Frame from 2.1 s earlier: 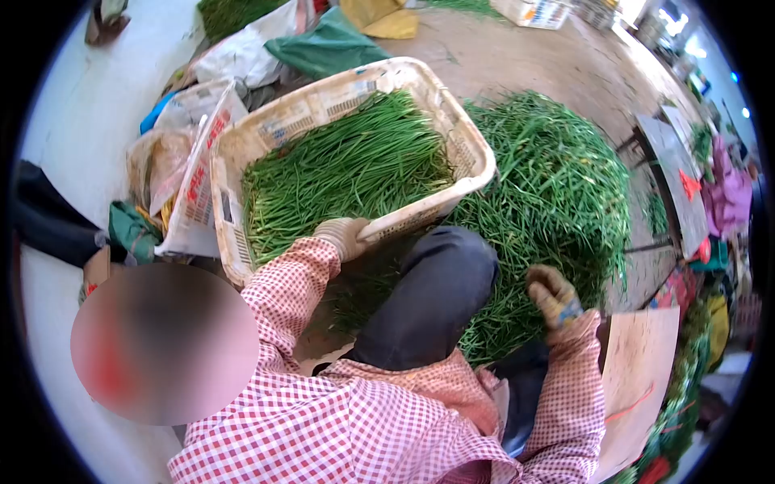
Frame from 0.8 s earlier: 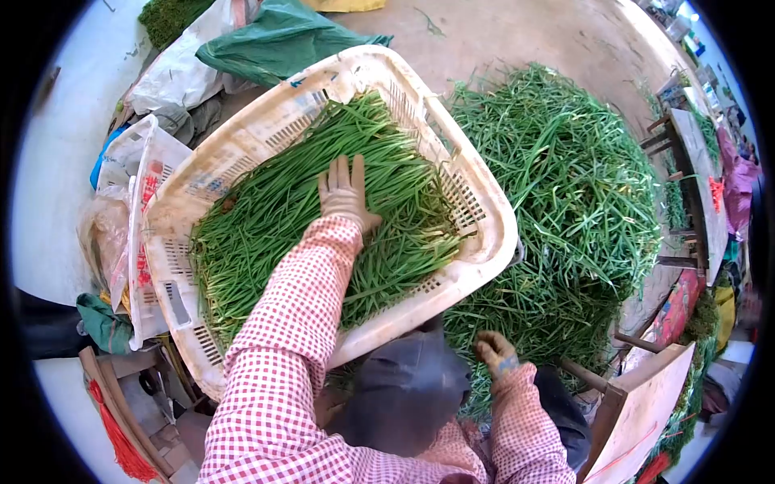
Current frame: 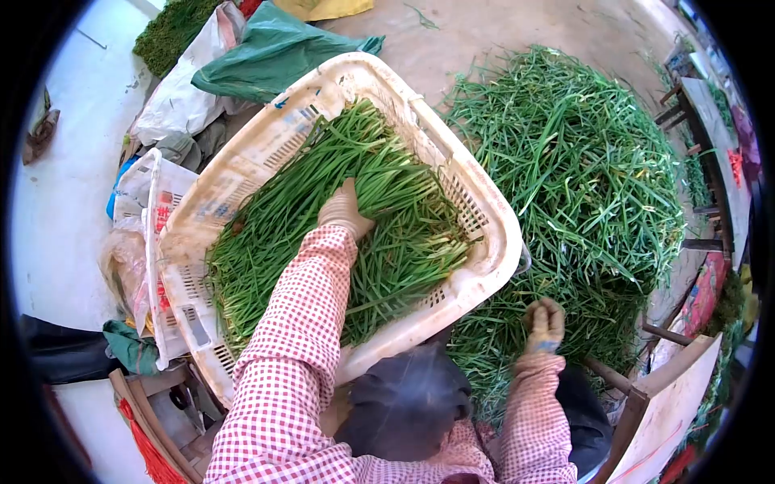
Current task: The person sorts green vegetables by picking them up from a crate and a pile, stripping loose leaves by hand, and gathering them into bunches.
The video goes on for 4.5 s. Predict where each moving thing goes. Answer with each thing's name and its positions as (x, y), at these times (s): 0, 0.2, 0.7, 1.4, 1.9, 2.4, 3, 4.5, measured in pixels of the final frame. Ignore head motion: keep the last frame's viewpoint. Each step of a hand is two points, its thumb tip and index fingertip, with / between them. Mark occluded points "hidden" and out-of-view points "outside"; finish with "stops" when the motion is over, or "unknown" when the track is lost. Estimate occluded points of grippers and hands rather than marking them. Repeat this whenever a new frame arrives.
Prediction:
bunch of green chives: (369, 194) (342, 190) (296, 182) (305, 161) (277, 156) (285, 168) (296, 179) (637, 314)
left hand: (373, 224)/(345, 183) (364, 220)/(343, 184) (355, 222)/(336, 190) (384, 219)/(363, 146) (356, 186)/(348, 149) (341, 217)/(313, 168) (395, 225)/(368, 182) (369, 241)/(379, 213)
right hand: (541, 306)/(543, 299) (504, 267)/(500, 249) (433, 144)/(428, 151) (410, 152)/(412, 145) (422, 142)/(403, 150) (433, 147)/(412, 153) (361, 175)/(393, 152) unknown

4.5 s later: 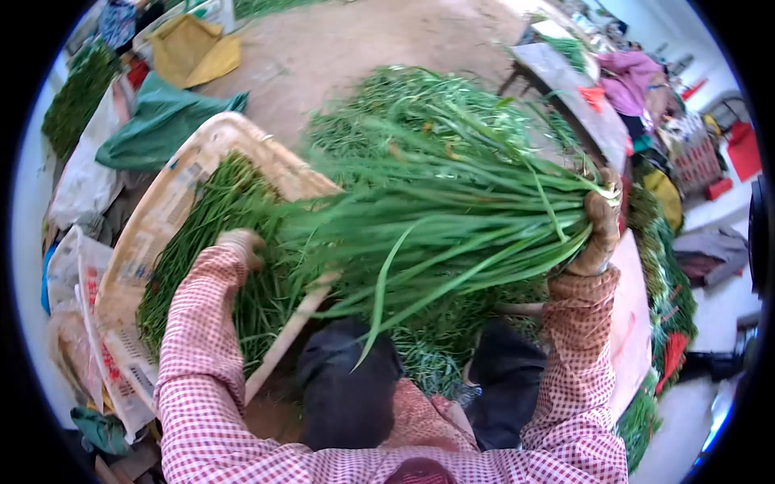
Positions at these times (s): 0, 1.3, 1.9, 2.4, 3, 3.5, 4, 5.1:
bunch of green chives: (454, 224) (477, 323) (660, 260) (617, 240) (549, 296) (558, 375) (500, 352) (434, 397)
left hand: (258, 263)/(262, 241) (497, 312)/(493, 280) (644, 257)/(648, 279) (605, 248)/(603, 261) (467, 354)/(498, 294) (560, 347)/(551, 369) (479, 355)/(486, 336) (406, 471)/(423, 431)
right hand: (588, 200)/(591, 172) (601, 309)/(597, 285) (676, 272)/(651, 258) (673, 318)/(665, 293) (570, 283)/(552, 264) (539, 401)/(554, 388) (476, 446)/(486, 434) (536, 312)/(519, 308)

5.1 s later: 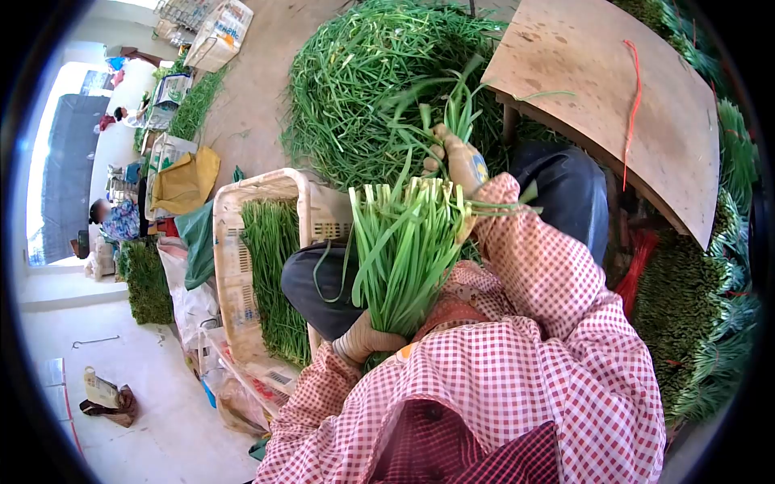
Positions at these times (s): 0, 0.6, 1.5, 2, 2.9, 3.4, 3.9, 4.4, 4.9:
bunch of green chives: (402, 260) (382, 261) (393, 265) (405, 263) (441, 258) (445, 260) (457, 262) (412, 257) (376, 256)
handful of loose chive leaves: (451, 127) (468, 57) (385, 198) (405, 206) (383, 209) (413, 209) (369, 215) (420, 107) (456, 93)
left hand: (411, 345)/(423, 299) (398, 335)/(410, 291) (420, 326)/(411, 298) (424, 323)/(411, 289) (442, 329)/(427, 288) (447, 329)/(435, 287) (436, 329)/(439, 288) (404, 324)/(420, 288) (382, 320)/(398, 290)
right hand: (439, 125)/(426, 135) (450, 50)/(444, 46) (375, 221)/(389, 197) (409, 222)/(410, 205) (393, 215)/(392, 225) (424, 202)/(422, 206) (374, 207)/(374, 229) (390, 83)/(385, 83) (430, 90)/(431, 96)

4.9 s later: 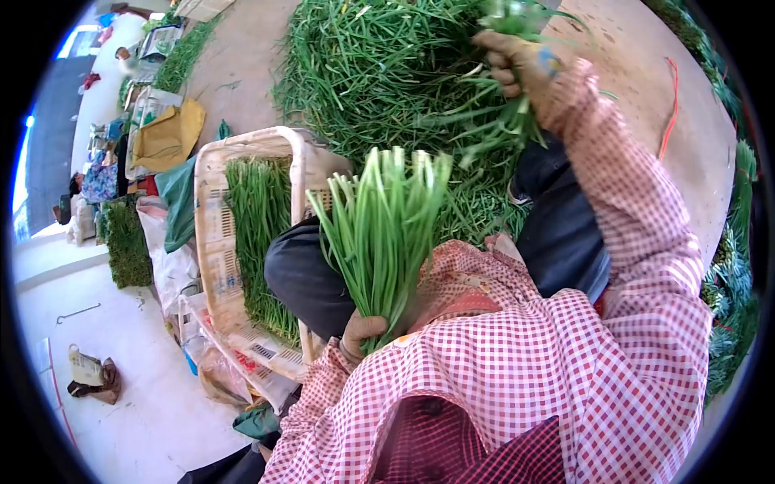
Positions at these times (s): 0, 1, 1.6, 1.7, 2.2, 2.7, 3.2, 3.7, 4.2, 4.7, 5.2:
bunch of green chives: (381, 244) (385, 246) (375, 244) (375, 240) (364, 241) (368, 239) (379, 237) (367, 233) (370, 234) (366, 240) (347, 237)
handful of loose chive leaves: (509, 60) (421, 143) (399, 153) (405, 120) (427, 181) (439, 132) hidden hidden hidden hidden hidden
left hand: (385, 325)/(404, 285) (402, 332)/(407, 278) (392, 314)/(398, 276) (387, 316)/(395, 279) (367, 320)/(384, 286) (366, 321)/(388, 294) (372, 312)/(396, 286) (358, 314)/(380, 299) (355, 313)/(382, 301) (361, 323)/(379, 300) (383, 315)/(368, 264)
right hand: (478, 50)/(475, 57) (428, 176)/(412, 157) (412, 160)/(414, 156) (420, 125)/(423, 129) (444, 230)/(420, 194) (472, 158)/(468, 126) (385, 168)/(382, 170) (441, 156)/(427, 135) (421, 216)/(420, 209) (501, 130)/(505, 126) (438, 120)/(394, 132)

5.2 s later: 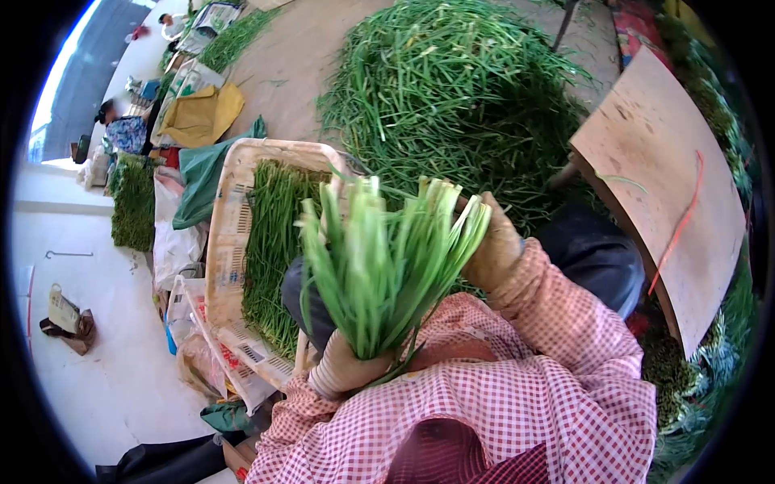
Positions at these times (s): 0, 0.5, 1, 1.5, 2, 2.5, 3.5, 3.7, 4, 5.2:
bunch of green chives: (381, 278) (473, 306) (462, 300) (448, 306) (439, 295) (426, 292) (425, 290) (434, 286) (434, 285) (441, 286)
left hand: (399, 353)/(396, 306) (400, 371)/(417, 324) (438, 363)/(438, 315) (436, 358)/(433, 315) (429, 361)/(421, 321) (426, 352)/(409, 319) (422, 349)/(408, 311) (425, 350)/(410, 313) (425, 350)/(411, 316) (428, 351)/(416, 315)
right hand: (484, 189)/(441, 189) (505, 203)/(469, 207) (517, 236)/(491, 188) (427, 318)/(415, 301) (483, 132)/(472, 127) (482, 221)/(482, 197) (512, 188)/(510, 176) (478, 144)/(480, 122) (431, 209)/(435, 208) (454, 216)/(453, 212)

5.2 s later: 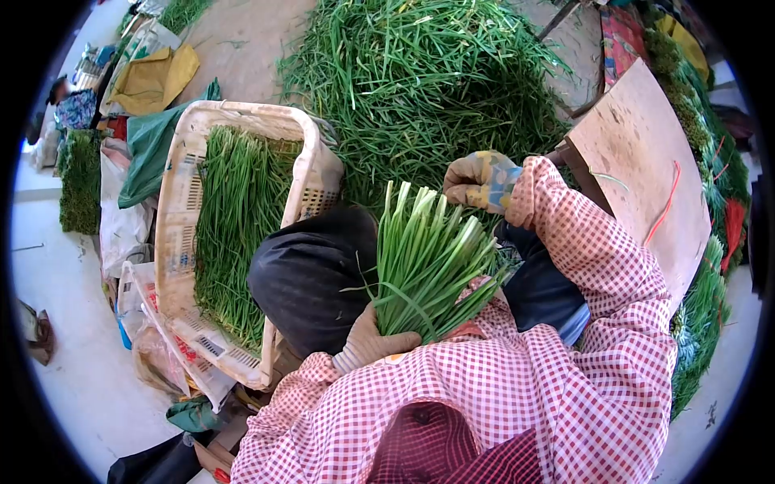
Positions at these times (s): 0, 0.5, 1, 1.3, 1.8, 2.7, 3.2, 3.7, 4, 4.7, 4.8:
bunch of green chives: (426, 269) (385, 277) (430, 292) (428, 304) (433, 268) (536, 229) (455, 267) (392, 212) (425, 149) (638, 62) (698, 63)
left hand: (418, 338)/(398, 298) (395, 348)/(384, 294) (404, 358)/(393, 302) (328, 359)/(333, 327) (455, 298)/(404, 219) (387, 359)/(360, 326) (451, 327)/(489, 303) (382, 281)/(433, 207) (411, 247)/(453, 170) (615, 186)/(623, 132) (654, 187)/(661, 141)
right hand: (451, 197)/(447, 191) (510, 215)/(503, 207) (466, 175)/(401, 174) (482, 182)/(442, 197) (467, 177)/(421, 196) (681, 150)/(686, 78) (436, 301)/(395, 283) (610, 162)/(638, 144) (568, 106)/(581, 82) (657, 123)/(619, 85) (706, 132)/(683, 90)

